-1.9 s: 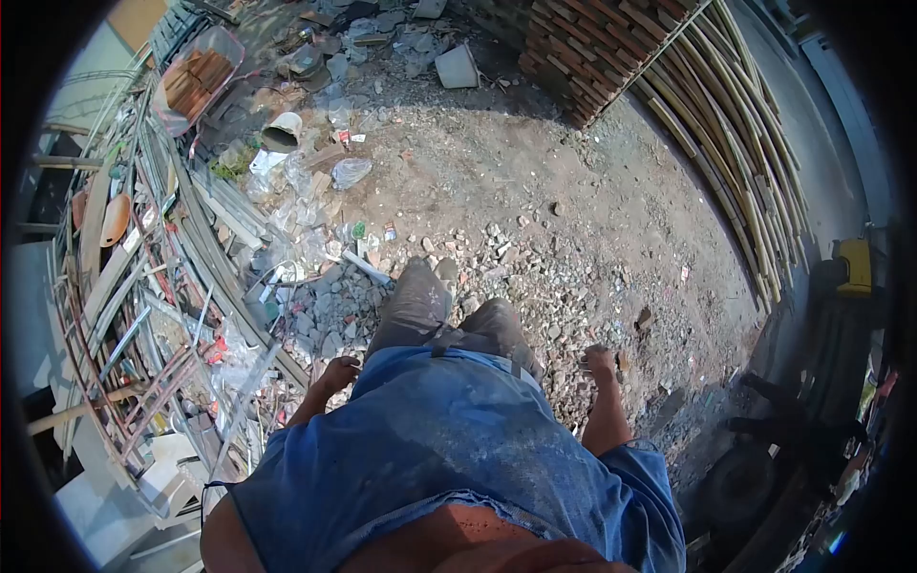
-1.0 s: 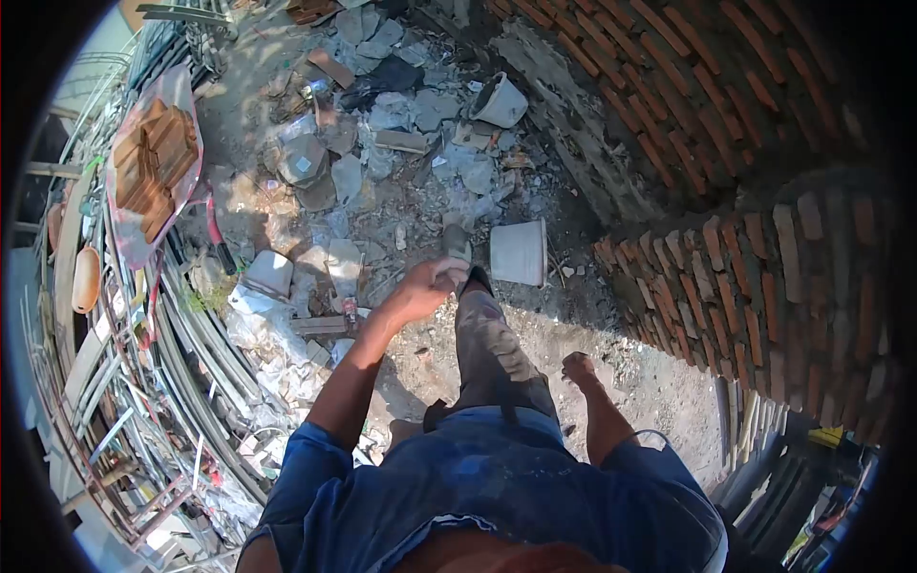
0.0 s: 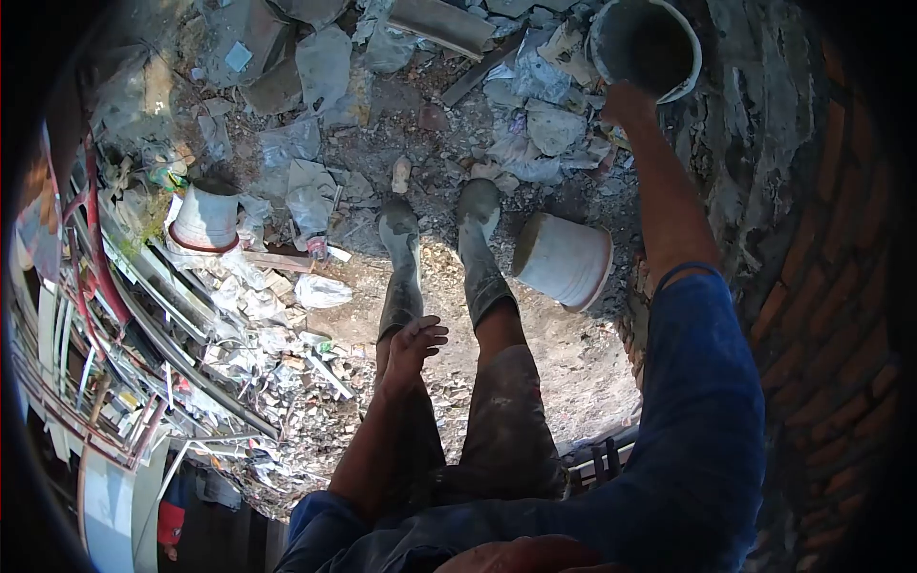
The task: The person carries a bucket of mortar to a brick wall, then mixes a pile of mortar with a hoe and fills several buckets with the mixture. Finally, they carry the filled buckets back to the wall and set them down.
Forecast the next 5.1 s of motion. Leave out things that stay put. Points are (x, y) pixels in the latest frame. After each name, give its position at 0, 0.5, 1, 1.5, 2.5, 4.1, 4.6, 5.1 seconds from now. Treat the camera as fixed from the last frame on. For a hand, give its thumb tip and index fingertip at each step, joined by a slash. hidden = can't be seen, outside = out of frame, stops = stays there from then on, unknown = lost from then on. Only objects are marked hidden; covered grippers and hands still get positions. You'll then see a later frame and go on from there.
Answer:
small white bucket: (645, 49) (492, 218) (348, 327) (393, 330) outside (508, 482) (526, 486) (495, 463)
larger pinkish-white bucket: (562, 261) (562, 261) (562, 261) (593, 253) outside (475, 489) (485, 487) hidden
left hand: (431, 329)/(436, 319) (416, 237)/(474, 226) (244, 363)/(253, 375) (289, 347)/(291, 365) outside outside outside outside
right hand: (613, 105)/(614, 92) (496, 311)/(500, 276) (575, 302)/(564, 308) (606, 278)/(614, 276) outside (501, 494)/(491, 492) (501, 497)/(494, 496) (482, 463)/(476, 457)

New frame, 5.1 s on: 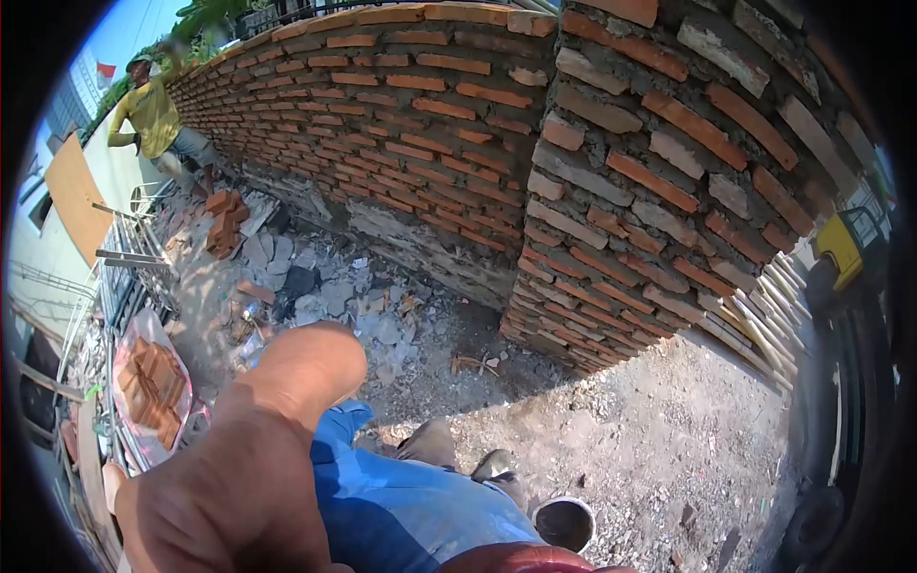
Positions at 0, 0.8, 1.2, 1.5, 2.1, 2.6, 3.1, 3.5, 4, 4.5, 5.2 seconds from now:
small white bucket: (563, 526) (550, 438) (530, 443) (556, 453) hidden hidden (562, 445) (579, 563) outside outside outside
larger pinkish-white bucket: hidden hidden hidden hidden hidden hidden (579, 482) outside outside outside outside
right hand: (558, 539)/(549, 541) (594, 450)/(585, 466) (578, 452)/(574, 468) (584, 469)/(577, 481) (573, 404)/(565, 421) (529, 353)/(525, 373) (602, 474)/(588, 489) outside outside outside outside

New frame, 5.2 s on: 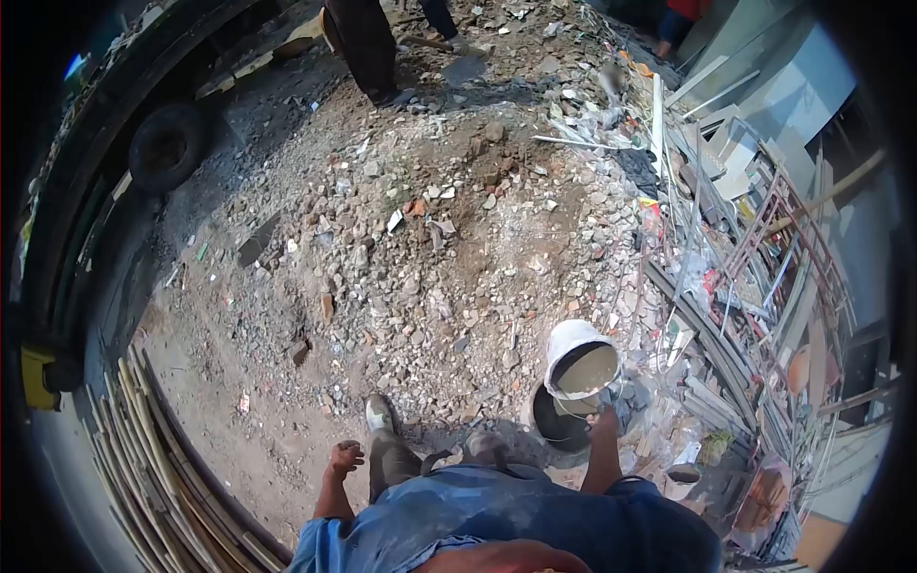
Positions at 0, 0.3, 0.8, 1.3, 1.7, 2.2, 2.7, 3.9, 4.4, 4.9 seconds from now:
small white bucket: (582, 360) (548, 356) (485, 391) (466, 273) (420, 172) (368, 97) (342, 77) (281, 4) outside outside
larger pinkish-white bucket: (567, 417) (524, 420) (486, 377) (446, 331) (405, 221) (341, 141) (329, 98) (276, 14) (287, 3) outside
left hand: (358, 442)/(358, 441) (278, 443)/(281, 444) (270, 353)/(275, 356) (240, 286)/(245, 293) (240, 289)/(243, 295) (196, 187)/(200, 194) (192, 175)/(195, 182) (237, 29)/(238, 30) outside outside
right hand: (608, 398)/(599, 401) (582, 393)/(574, 401) (496, 403)/(504, 410) (503, 305)/(489, 313) (458, 179)/(447, 185) (396, 93)/(383, 94) (363, 65)/(357, 64) outside outside outside

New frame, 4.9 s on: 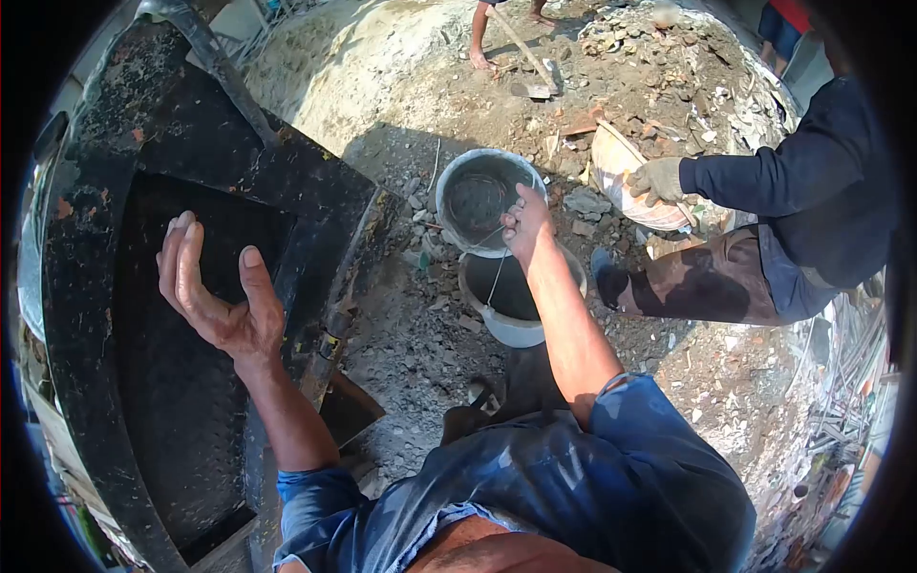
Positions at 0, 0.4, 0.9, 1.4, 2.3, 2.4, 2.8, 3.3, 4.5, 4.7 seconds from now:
small white bucket: (487, 201) (487, 127) (481, 90) (435, 45) (357, 44) (349, 44) (317, 60) (255, 85) (175, 190) (162, 213)
larger pinkish-white bucket: (513, 294) (525, 172) (504, 122) (453, 68) (369, 47) (360, 47) (319, 61) (259, 87) (177, 179) (162, 201)
left hand: (245, 239)/(201, 217) (271, 200)/(213, 202) (270, 220)/(224, 231) (301, 172)/(269, 185) (381, 174)/(392, 176) (361, 164)/(370, 163) (241, 139)/(242, 143) (247, 155)/(249, 157) (195, 220)/(199, 220) (174, 257)/(176, 258)
right hand: (519, 182)/(522, 197) (514, 106)/(516, 117) (494, 61)/(495, 70) (443, 24)/(445, 30) (364, 26)/(363, 25) (355, 25)/(353, 25) (317, 46)/(315, 46) (263, 68)/(261, 70) (171, 171)/(173, 172) (155, 196)/(155, 196)

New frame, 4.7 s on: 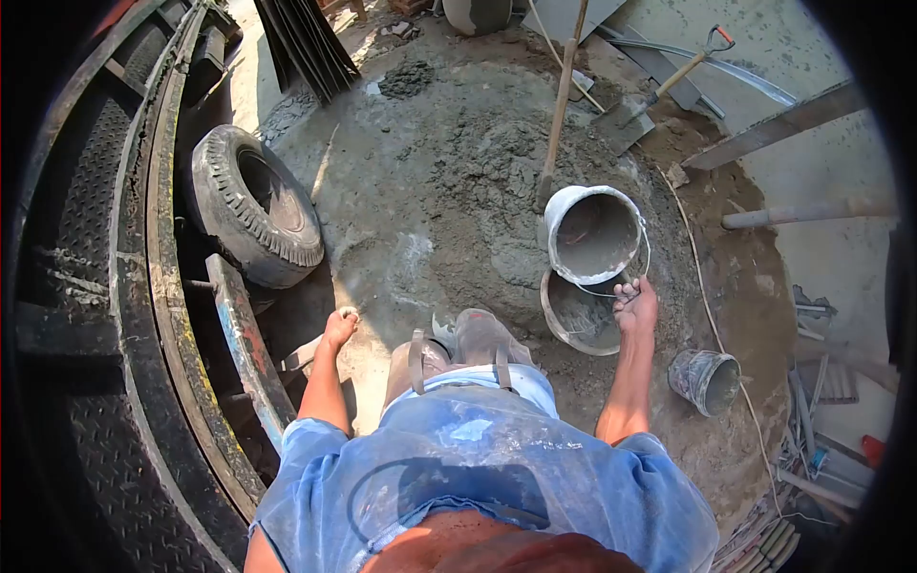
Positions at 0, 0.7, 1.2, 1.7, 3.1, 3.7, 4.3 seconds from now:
small white bucket: (593, 233) (482, 82) (503, 57) (502, 73) stops
larger pinkish-white bucket: (585, 309) (445, 125) (458, 81) (472, 96) (454, 87) (464, 81) (468, 78)
left hand: (355, 312)/(358, 310) (288, 189)/(292, 198) (327, 58)/(328, 62) (329, 73)/(328, 81) (355, 34)/(355, 38) (431, 0)/(436, 4) outside
right hand: (643, 274)/(636, 280) (485, 81)/(479, 79) (489, 48)/(487, 48) (493, 65)/(492, 69) (460, 59)/(458, 66) (467, 56)/(466, 60) (464, 53)/(463, 56)

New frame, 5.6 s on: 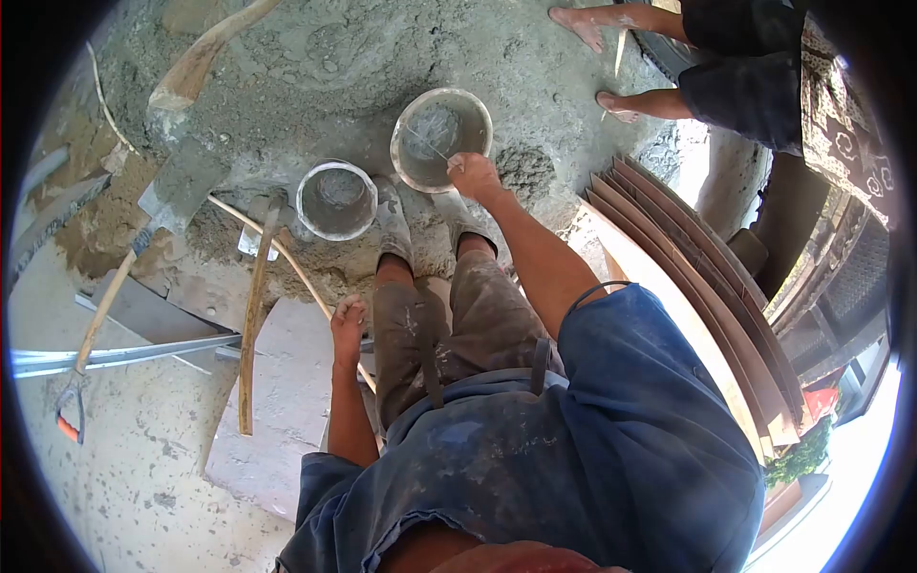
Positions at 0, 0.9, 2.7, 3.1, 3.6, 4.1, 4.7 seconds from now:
wooden-handled hoe: (212, 46) (272, 13) (286, 3) (302, 6) (250, 16) stops
left hand: (356, 300)/(357, 293) (198, 45)/(210, 33) (159, 74)/(169, 71) (176, 56)/(182, 54) (189, 61)/(210, 48) (211, 39)/(228, 30) (212, 35)/(229, 23)
right hand: (450, 164)/(453, 158) (510, 188)/(510, 187) (528, 147)/(533, 141) (523, 147)/(525, 146) (529, 248)/(517, 247) (553, 270)/(549, 263) (603, 274)/(597, 275)

